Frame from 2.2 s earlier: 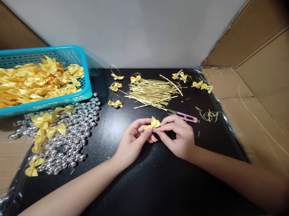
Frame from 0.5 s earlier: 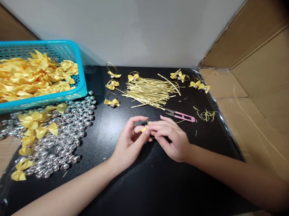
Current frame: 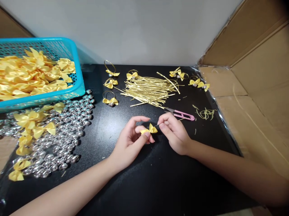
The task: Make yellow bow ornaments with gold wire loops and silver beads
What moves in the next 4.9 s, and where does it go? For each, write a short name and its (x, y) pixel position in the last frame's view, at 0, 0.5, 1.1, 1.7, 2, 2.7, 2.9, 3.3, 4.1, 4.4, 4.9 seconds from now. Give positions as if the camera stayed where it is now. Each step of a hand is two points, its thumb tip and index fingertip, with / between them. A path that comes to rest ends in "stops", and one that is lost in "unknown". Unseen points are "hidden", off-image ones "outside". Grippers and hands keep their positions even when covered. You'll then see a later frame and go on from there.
yellow ribbon bow: (150, 130) (149, 132) (152, 132) (153, 129) (152, 129) (150, 126) (148, 126) (149, 132) (151, 129) (153, 129) (143, 121)
thin gold wire: (158, 125) (160, 125) (164, 126) (166, 128) (164, 128) (168, 128) (167, 129) (166, 131) (163, 135) (163, 134) (161, 130)
left hand: (151, 132)/(149, 122) (152, 135)/(151, 124) (153, 136)/(152, 125) (152, 134)/(154, 136) (151, 133)/(151, 136) (150, 131)/(151, 127) (149, 131)/(152, 129) (144, 131)/(150, 132) (149, 131)/(145, 124) (149, 136)/(150, 128) (143, 126)/(148, 121)
right hand: (159, 126)/(159, 128) (153, 135)/(152, 134) (154, 129)/(157, 130) (164, 121)/(164, 120) (162, 115)/(160, 111) (167, 112)/(164, 117) (164, 117)/(163, 120) (156, 132)/(155, 131) (155, 129)/(154, 127) (156, 127)/(155, 125) (158, 124)/(157, 121)

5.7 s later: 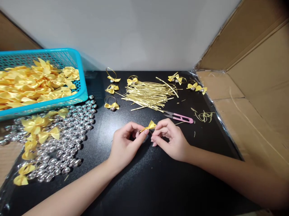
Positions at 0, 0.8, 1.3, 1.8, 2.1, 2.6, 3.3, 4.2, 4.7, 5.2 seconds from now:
left hand: (147, 131)/(145, 133) (149, 133)/(147, 136) (149, 133)/(147, 136) (150, 134)/(147, 136) (150, 134)/(147, 136) (150, 135)/(148, 137) (150, 134)/(152, 125) stops
right hand: (152, 138)/(155, 133) (153, 138)/(164, 132) (153, 137)/(165, 131) (153, 137)/(164, 132) (152, 137)/(163, 131) (154, 138)/(163, 127) (152, 139)/(162, 129) (152, 141)/(162, 131) stops

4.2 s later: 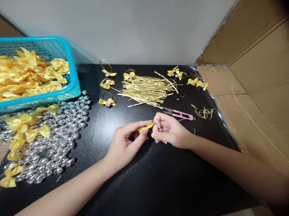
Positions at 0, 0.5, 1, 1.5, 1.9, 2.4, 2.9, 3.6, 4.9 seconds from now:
thin gold wire: (150, 131) (149, 130) (149, 130) (149, 130) hidden hidden hidden (176, 121) (177, 122)
left hand: (148, 132)/(153, 125) (148, 131)/(153, 123) (147, 132)/(152, 124) (147, 132)/(152, 124) (147, 132)/(152, 124) (147, 132)/(152, 125) (148, 134)/(155, 126) (143, 137)/(146, 135) (145, 135)/(148, 134)
right hand: (150, 139)/(161, 128) (149, 138)/(160, 128) (150, 137)/(160, 129) (148, 137)/(160, 130) (149, 136)/(161, 130) (148, 136)/(161, 132) (149, 133)/(161, 133) (150, 136)/(160, 138) (148, 139)/(150, 141)

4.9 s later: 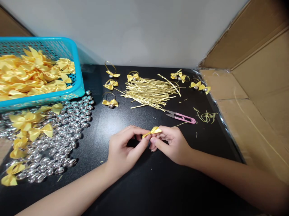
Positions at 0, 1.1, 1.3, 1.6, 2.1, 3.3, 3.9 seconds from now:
thin gold wire: (180, 125) (156, 136) (155, 136) (155, 136) (155, 136) (175, 126) (176, 126)
left hand: (148, 137)/(150, 136) (149, 134)/(150, 139) (149, 134)/(149, 139) (149, 134)/(149, 139) (149, 135)/(149, 139) (150, 140)/(153, 141) (145, 144)/(153, 137)
right hand: (151, 141)/(152, 143) (158, 141)/(171, 150) (158, 141)/(171, 149) (157, 141)/(170, 149) (157, 141)/(170, 149) (156, 139)/(166, 151) (156, 138)/(150, 143)

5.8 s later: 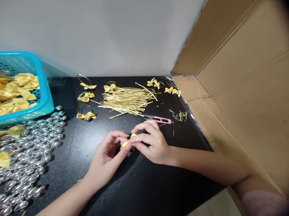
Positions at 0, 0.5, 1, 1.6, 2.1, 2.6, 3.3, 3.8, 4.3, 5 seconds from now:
yellow ribbon bow: (129, 140) (129, 143) (127, 142) (128, 147) (132, 141) (133, 138) (134, 136) (131, 139) (129, 142) (129, 139)
thin gold wire: (162, 125) (162, 125) (162, 126) hidden hidden (154, 132) (156, 152) hidden hidden (138, 158)
left hand: (129, 145)/(127, 138) (130, 146)/(130, 143) (133, 144)/(133, 140) (132, 145)/(131, 145) (132, 146)/(131, 147) (133, 141)/(134, 140) (130, 142)/(133, 141) (124, 139)/(127, 136) (123, 145)/(130, 136) (19, 171)/(27, 157)
right hand: (132, 142)/(129, 144) (130, 144)/(129, 148) (131, 144)/(129, 144) (133, 142)/(131, 145) (133, 146)/(130, 149) (179, 101)/(179, 107) (161, 148)/(160, 142) (144, 136)/(151, 129) (143, 130)/(151, 124) (147, 130)/(145, 129)

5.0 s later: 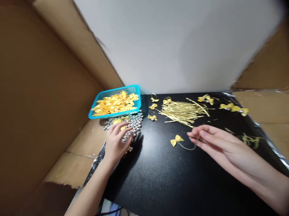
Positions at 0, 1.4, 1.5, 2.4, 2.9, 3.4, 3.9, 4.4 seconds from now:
yellow ribbon bow: (177, 140) (177, 140) (177, 140) (177, 140) (179, 137) (198, 139) (183, 126) (190, 128)
thin gold wire: (190, 149) (184, 147) (184, 148) (188, 153) (190, 155) (204, 126) (195, 101) (197, 95)
left hand: (131, 133)/(133, 129) (181, 148)/(180, 145) (180, 150)/(180, 145) (181, 149)/(182, 143) (178, 142)/(182, 141) (198, 94)/(197, 94) (202, 59)/(199, 69) (176, 122)/(175, 135)
right hand: (200, 131)/(196, 131) (183, 148)/(182, 148) (183, 150)/(182, 150) (182, 149)/(185, 143) (180, 148)/(183, 139) (191, 104)/(190, 104) (193, 70)/(188, 75) (190, 71)/(189, 74)

